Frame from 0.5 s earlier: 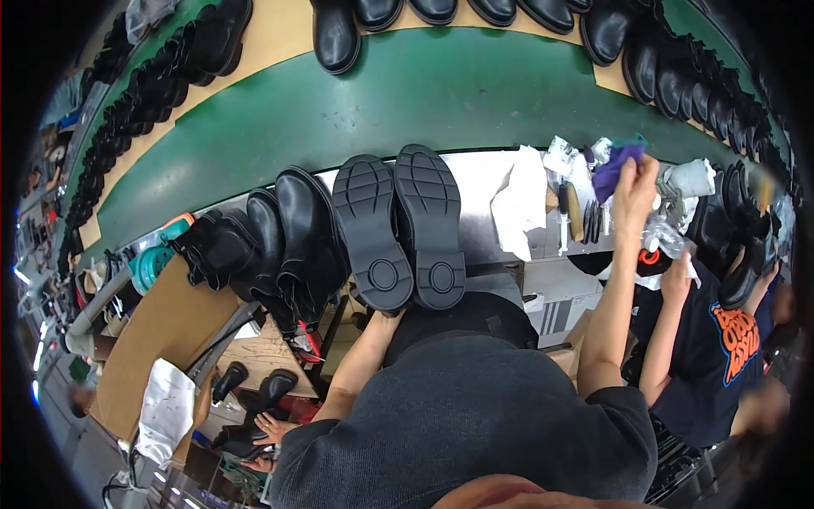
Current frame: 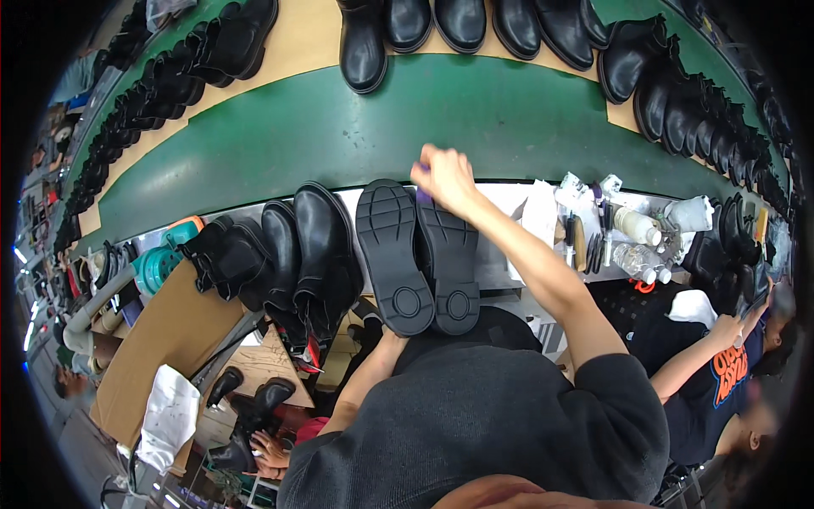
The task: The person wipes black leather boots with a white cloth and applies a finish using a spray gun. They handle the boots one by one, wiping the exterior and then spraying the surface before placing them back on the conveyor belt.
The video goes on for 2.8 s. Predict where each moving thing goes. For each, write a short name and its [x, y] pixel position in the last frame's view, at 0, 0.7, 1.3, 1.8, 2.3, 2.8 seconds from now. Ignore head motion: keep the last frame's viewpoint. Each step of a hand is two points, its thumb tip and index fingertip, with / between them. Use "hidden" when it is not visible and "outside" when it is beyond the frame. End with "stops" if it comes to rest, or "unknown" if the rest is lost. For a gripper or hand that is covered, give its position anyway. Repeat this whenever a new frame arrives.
pair of black leather boots: [417, 258] [415, 249] outside outside stops
purple cloth: [424, 195] [605, 212] [594, 221] [602, 225] stops
pair of black leather boots: [380, 34] [380, 34] [380, 34] [380, 34] [370, 27] [417, 115]
left hand: [423, 286]/[428, 275] [404, 268]/[409, 256] [253, 12]/[243, 16] outside outside [409, 159]/[407, 159]
right hand: [417, 172]/[430, 169] [607, 208]/[609, 211] [601, 221]/[610, 214] [541, 136]/[548, 119] [523, 177]/[527, 159] [598, 128]/[592, 115]

